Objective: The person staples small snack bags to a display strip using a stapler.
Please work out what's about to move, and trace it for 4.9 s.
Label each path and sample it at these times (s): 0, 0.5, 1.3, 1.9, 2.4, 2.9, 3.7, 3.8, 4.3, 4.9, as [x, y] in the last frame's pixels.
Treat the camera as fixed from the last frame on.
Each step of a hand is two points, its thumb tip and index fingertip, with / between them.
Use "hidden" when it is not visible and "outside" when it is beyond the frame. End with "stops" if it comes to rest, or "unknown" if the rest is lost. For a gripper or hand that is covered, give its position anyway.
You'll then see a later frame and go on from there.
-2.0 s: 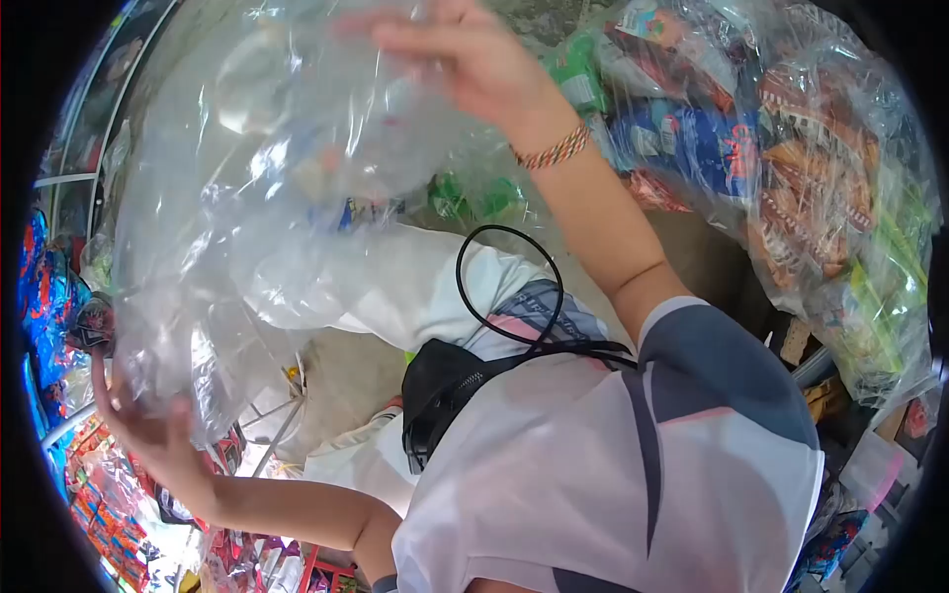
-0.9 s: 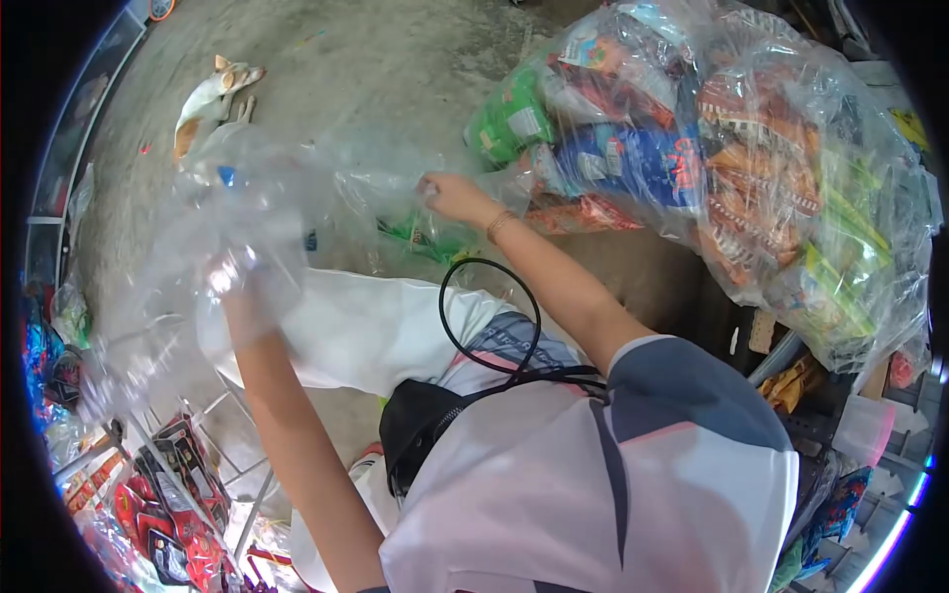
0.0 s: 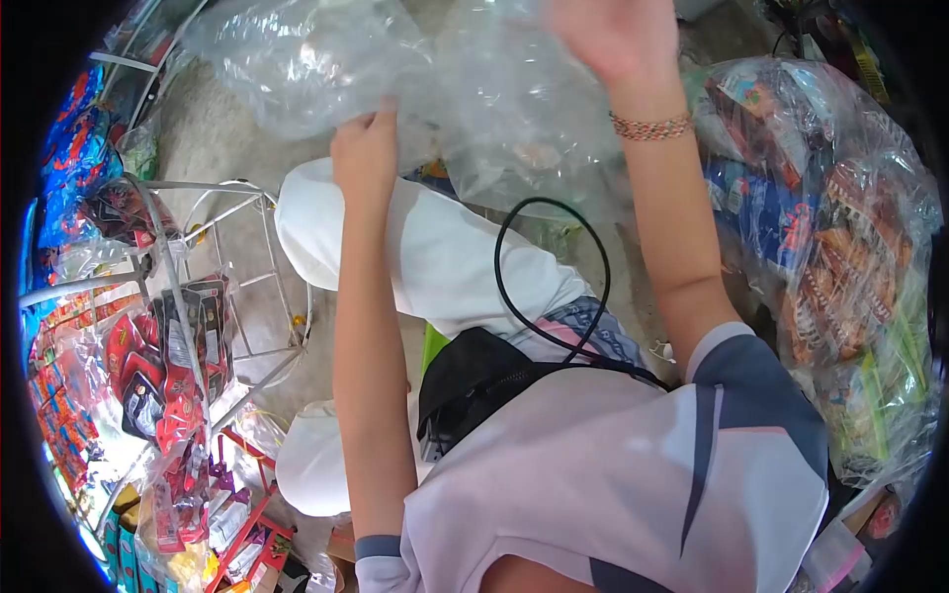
empty clear plastic bag: [334, 67] [373, 88] [288, 116] [413, 134] stops
clear plastic wrapper for green snacks: [526, 133] [516, 174] [527, 159] [526, 156] [537, 151] [538, 137] [554, 166] [548, 160] [527, 134] [491, 124]
left hand: [398, 110]/[377, 110] [232, 134]/[272, 85] [228, 117]/[255, 79] [501, 157]/[491, 149] [515, 173]/[538, 136] [503, 136]/[503, 98] [510, 161]/[502, 155] [507, 166]/[502, 160] [477, 158]/[476, 149] [495, 135]/[485, 121]
right hand: outside [565, 14]/[543, 13] [593, 114]/[591, 113] [559, 159]/[568, 127] [579, 136]/[589, 135] [530, 124]/[522, 127] [545, 177]/[550, 180] [540, 176]/[546, 179] [503, 158]/[518, 126] [486, 150]/[490, 135]

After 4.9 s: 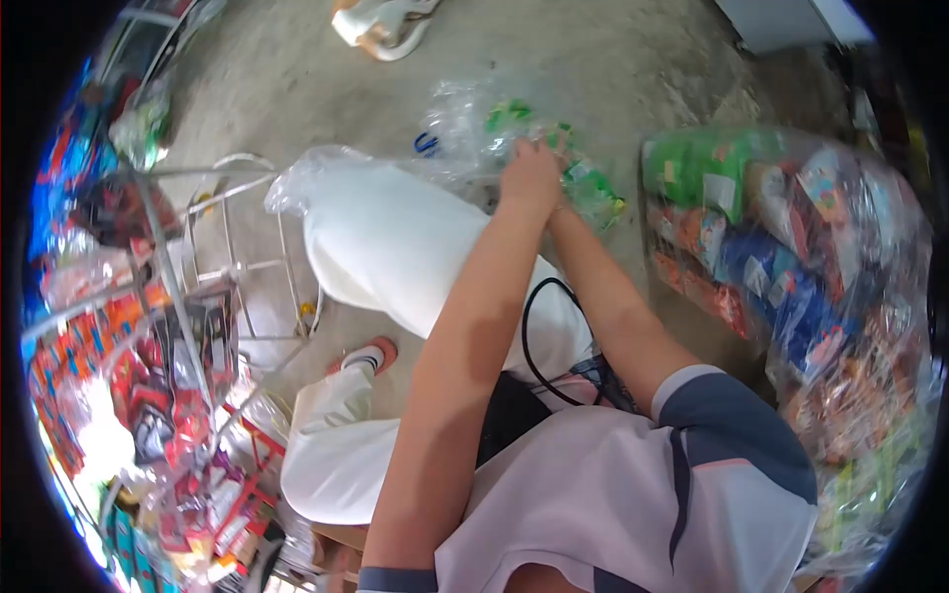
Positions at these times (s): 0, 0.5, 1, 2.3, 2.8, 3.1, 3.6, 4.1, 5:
clear plastic wrapper for green snacks: [549, 156] [505, 129] [526, 124] [640, 171] [637, 125] [611, 119] [601, 179] [621, 152] [581, 234]
green Marty's snack bag: hidden hidden hidden hidden hidden hidden hidden [815, 169] [374, 337]
left hand: [549, 167]/[539, 145] [555, 159]/[540, 139] [552, 166]/[530, 128] [553, 97]/[526, 102] [581, 145]/[556, 123] [483, 109]/[457, 93] [569, 110]/[553, 98] [523, 89]/[502, 84] [549, 136]/[550, 117]
right hand: [531, 169]/[537, 151] [556, 158]/[563, 141] [573, 150]/[580, 139] [701, 159]/[690, 150] [683, 90]/[669, 89] [659, 144]/[648, 114] [576, 201]/[574, 183] unknown

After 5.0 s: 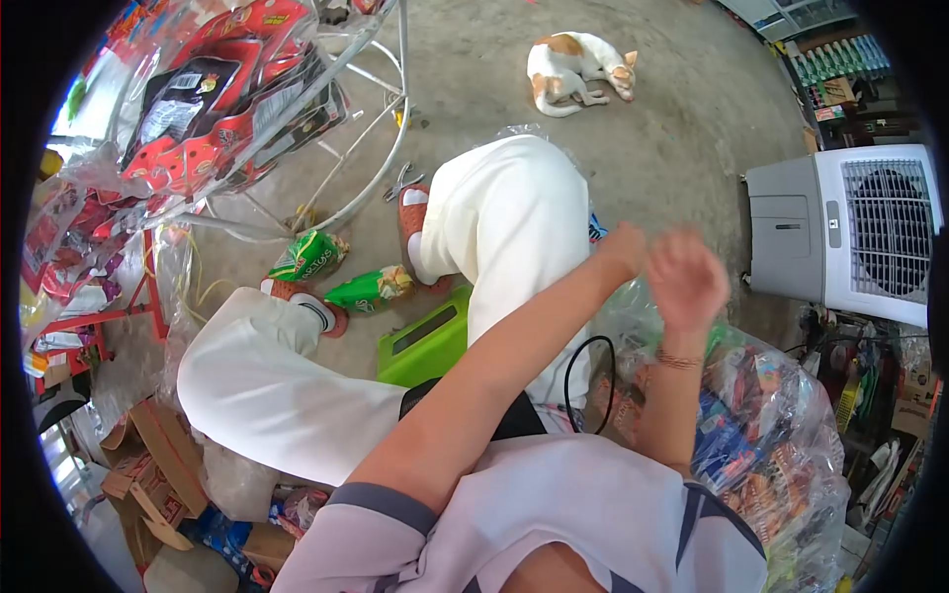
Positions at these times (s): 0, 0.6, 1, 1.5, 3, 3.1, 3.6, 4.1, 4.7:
clear plastic wrapper for green snacks: [630, 311] [637, 293] [626, 292] [648, 273] [684, 274] [692, 276] [696, 271] [646, 312] [635, 286]
green Marty's snack bag: hidden hidden hidden hidden [672, 316] [691, 299] [694, 304] [833, 369] [361, 253]
left hand: [659, 244]/[664, 236] [630, 239]/[631, 235] [649, 242]/[643, 240] [662, 248]/[661, 233] [641, 239]/[645, 205] [647, 242]/[654, 206] [644, 214]/[637, 194] [639, 244]/[635, 206] [624, 260]/[635, 222]
right hand: [709, 258]/[691, 254] [636, 283]/[629, 275] [628, 270]/[639, 254] [665, 265]/[669, 255] [704, 308]/[713, 305] [729, 305]/[733, 303] [734, 316]/[744, 310] [815, 345]/[809, 347] [501, 191]/[495, 175]

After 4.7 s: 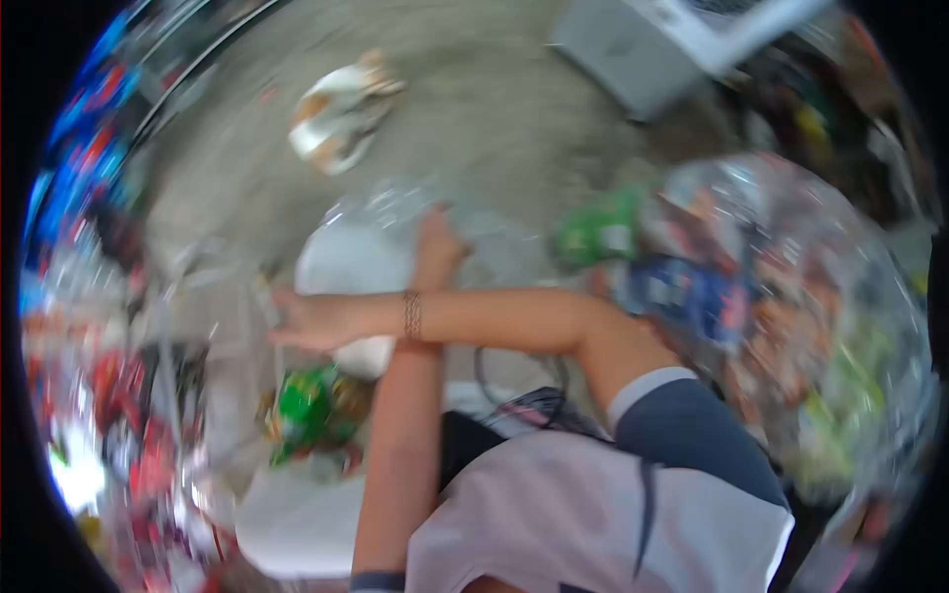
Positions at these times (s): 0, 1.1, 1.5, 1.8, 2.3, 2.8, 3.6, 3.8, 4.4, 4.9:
green Marty's snack bag: [311, 403] [296, 383] stops
clear bag of yellow-green striped snacks: [845, 400] [846, 372] hidden [924, 370] [230, 294] [260, 278] [279, 284] [281, 290] [280, 280] [280, 280]
yellow display strip: [235, 525] [235, 525] [235, 525] [235, 525] [235, 525] [235, 525] [235, 525] [235, 525] [235, 525] [248, 545]
left hand: [466, 244]/[447, 204] [445, 198]/[446, 197] [440, 194]/[446, 196] unknown
right hand: [279, 337]/[285, 315] [900, 371]/[904, 371] unknown

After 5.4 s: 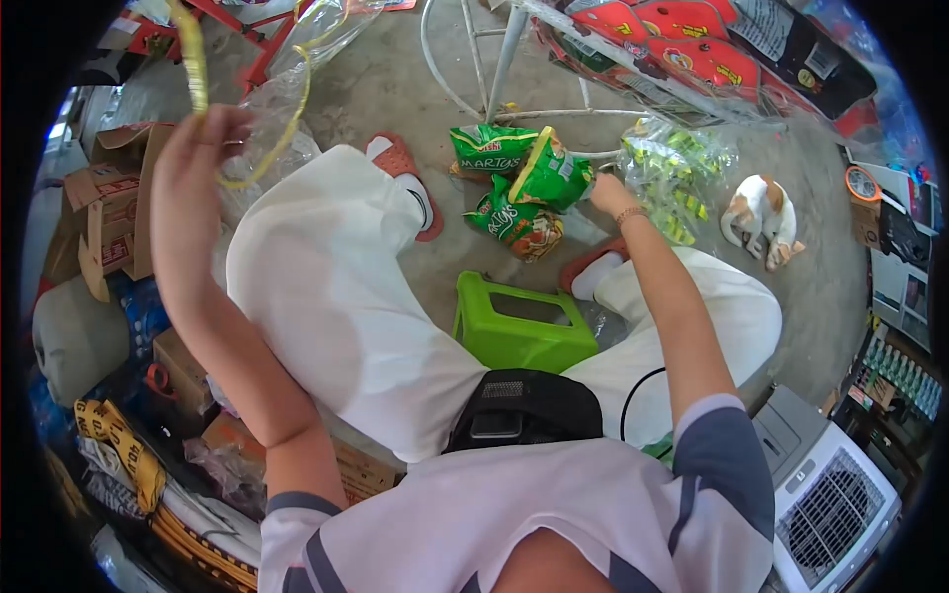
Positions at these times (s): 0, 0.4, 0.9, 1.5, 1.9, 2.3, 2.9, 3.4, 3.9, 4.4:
green Marty's snack bag: [491, 150] [491, 150] [491, 150] [491, 150] [491, 150] [491, 150] [485, 158] [488, 193] [574, 222] [561, 162]
yellow display strip: [267, 141] [352, 133] [427, 100] [459, 103] [443, 72] [355, 76] [346, 79] [357, 75] [536, 90] [535, 40]
metal plier stapler: [596, 175] [595, 176] [591, 190] [588, 195] [575, 239] [498, 132] [520, 153] [565, 153] [705, 185] [698, 165]
left hand: [230, 103]/[246, 104] [313, 124]/[322, 129] [411, 107]/[408, 107] [435, 117]/[417, 123] [436, 46]/[430, 61] [459, 98]/[431, 87] [458, 97]/[438, 90] [497, 126]/[462, 73] [587, 171]/[594, 135] [570, 71]/[565, 78]
right hand: [595, 186]/[594, 182] [598, 194]/[604, 178] [587, 223]/[595, 209] [586, 214]/[599, 199] [604, 251]/[603, 253] [518, 144]/[511, 130] [518, 160]/[528, 149] [551, 198]/[555, 161] [673, 239]/[679, 199] [686, 180]/[684, 172]

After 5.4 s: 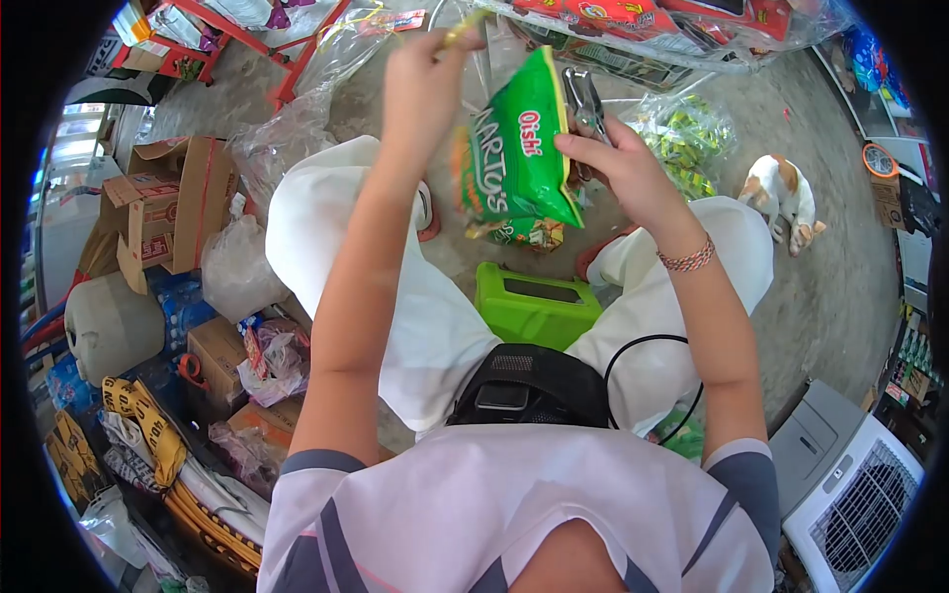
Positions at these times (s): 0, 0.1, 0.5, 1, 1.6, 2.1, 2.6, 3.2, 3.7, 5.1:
green Marty's snack bag: [516, 151] [532, 128] [541, 101] [519, 116] [530, 116] [462, 108] [424, 106] [428, 106] [444, 113] [514, 163]
yellow display strip: [460, 30] [419, 33] [414, 116] [424, 123] [420, 123] [362, 135] [353, 139] [356, 140] [376, 135] [424, 116]
metal plier stapler: [586, 107] [582, 111] [591, 112] [568, 134] [594, 133] [543, 162] [504, 187] [518, 180] stops
left hand: [475, 37]/[471, 53] [440, 38]/[440, 64] [524, 118]/[508, 126] [507, 159]/[527, 159] [510, 149]/[501, 143] [460, 139]/[421, 132] [462, 153]/[400, 164] [468, 153]/[408, 165] [483, 161]/[424, 169] [557, 199]/[511, 202]
right hand: [564, 138]/[554, 138] [561, 138]/[551, 133] [554, 125]/[552, 112] [533, 146]/[538, 145] [551, 152]/[551, 154] [533, 207]/[518, 195] [513, 233]/[492, 215] [527, 223]/[509, 212] [530, 219]/[516, 211] [507, 201]/[512, 210]

